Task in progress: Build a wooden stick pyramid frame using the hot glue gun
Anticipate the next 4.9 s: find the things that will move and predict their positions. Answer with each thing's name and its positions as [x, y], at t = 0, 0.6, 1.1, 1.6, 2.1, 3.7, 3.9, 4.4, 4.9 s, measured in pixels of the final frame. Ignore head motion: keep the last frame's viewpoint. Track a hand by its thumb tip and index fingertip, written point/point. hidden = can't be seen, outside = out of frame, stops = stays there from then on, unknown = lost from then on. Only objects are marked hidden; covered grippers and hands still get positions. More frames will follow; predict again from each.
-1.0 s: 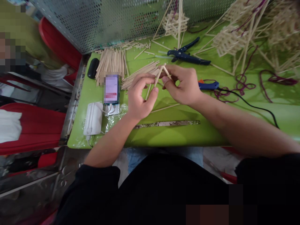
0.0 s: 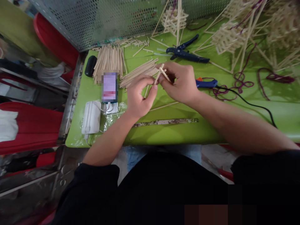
thin wooden stick: [154, 85] [156, 88] [157, 86] [155, 93] [156, 92] [141, 73] [142, 75] [144, 76] [147, 79]
thin wooden stick: [167, 77] [170, 77] [172, 70] [172, 70] [171, 71] [167, 70] [168, 69] [168, 69] [173, 70]
thin wooden stick: [159, 71] [162, 74] [163, 68] [163, 70] [164, 71] [165, 71] [165, 70] [166, 70] [164, 72]
left hand: [158, 86]/[159, 86] [162, 93]/[160, 74] [163, 91]/[163, 69] [131, 152]/[131, 160] unknown
right hand: [159, 78]/[155, 72] [160, 76]/[159, 77] [167, 71]/[161, 64] [169, 77]/[162, 61] [167, 77]/[162, 63] [167, 77]/[163, 71] [165, 76]/[162, 70] [166, 75]/[164, 69] [165, 72]/[159, 73]

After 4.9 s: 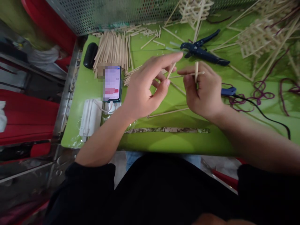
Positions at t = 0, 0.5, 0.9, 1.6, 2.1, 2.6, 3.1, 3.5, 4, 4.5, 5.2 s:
thin wooden stick: [165, 84] [166, 84] [164, 84] [165, 84] [165, 85] [165, 90] [163, 93] [164, 89] [163, 93] [166, 90] [169, 90]
thin wooden stick: [196, 75] [190, 87] [204, 79] [219, 75] [221, 73] [191, 82] [185, 72] [182, 71] [181, 72] [202, 81] [193, 93]
thin wooden stick: [185, 76] [181, 82] [189, 79] [206, 77] [201, 73] [180, 78] [175, 71] [173, 70] hidden hidden hidden
left hand: [172, 84]/[183, 57] [173, 84]/[187, 60] [168, 82]/[179, 60] [166, 83]/[178, 62] [171, 80]/[180, 73] [172, 78]/[187, 66] [177, 77]/[199, 56] [175, 78]/[190, 55] [173, 79]/[187, 61] [174, 84]/[186, 62] [177, 89]/[193, 66]
right hand: [186, 77]/[177, 76] [175, 87]/[170, 81] [190, 77]/[183, 83] [203, 70]/[201, 88] [198, 73]/[188, 77] [178, 83]/[172, 80] [170, 76]/[172, 75] [169, 74]/[169, 73] [169, 75]/[170, 67] [205, 68]/[194, 76] [184, 85]/[193, 94]

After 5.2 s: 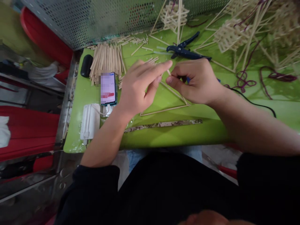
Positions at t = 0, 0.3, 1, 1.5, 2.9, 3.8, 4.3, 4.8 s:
right hand: [167, 80]/[178, 88] [168, 83]/[182, 88] [171, 78]/[168, 75] [172, 77]/[167, 76] [171, 78]/[170, 78] [170, 79]/[170, 78] [171, 78]/[169, 76] [172, 78]/[169, 74]

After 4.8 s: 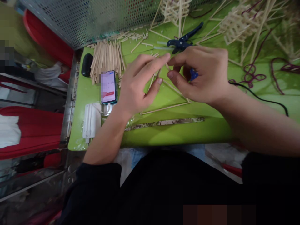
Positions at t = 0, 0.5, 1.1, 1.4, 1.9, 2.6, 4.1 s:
blue hot glue gun: [194, 74] [194, 74] [194, 74] [197, 78] outside [206, 51] [206, 59]
thin wooden stick: [156, 80] [156, 81] [154, 81] [152, 81] [150, 84] [153, 84] [155, 85]
thin wooden stick: [177, 80] [163, 104] stops
left hand: [164, 83]/[170, 58] [162, 82]/[170, 61] [160, 81]/[162, 63] [155, 81]/[158, 68] [152, 83]/[154, 77] [157, 85]/[162, 80] [157, 85]/[164, 81]
right hand: [170, 74]/[168, 69] [166, 78]/[167, 73] [191, 86]/[187, 74] [209, 86]/[202, 74] [226, 25]/[226, 32] [213, 75]/[197, 89] [216, 74]/[206, 92]

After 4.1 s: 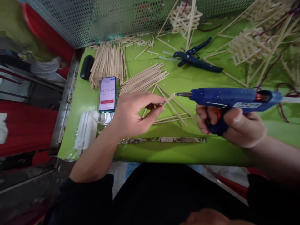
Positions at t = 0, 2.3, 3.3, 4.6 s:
blue hot glue gun: [227, 103] [219, 87] stops
thin wooden stick: [160, 108] [152, 104] [147, 105] [153, 102]
thin wooden stick: [175, 111] [175, 111] [159, 91] [158, 84]
left hand: [162, 107]/[170, 106] [156, 104]/[156, 104] [152, 101]/[147, 103] [161, 102]/[156, 98]

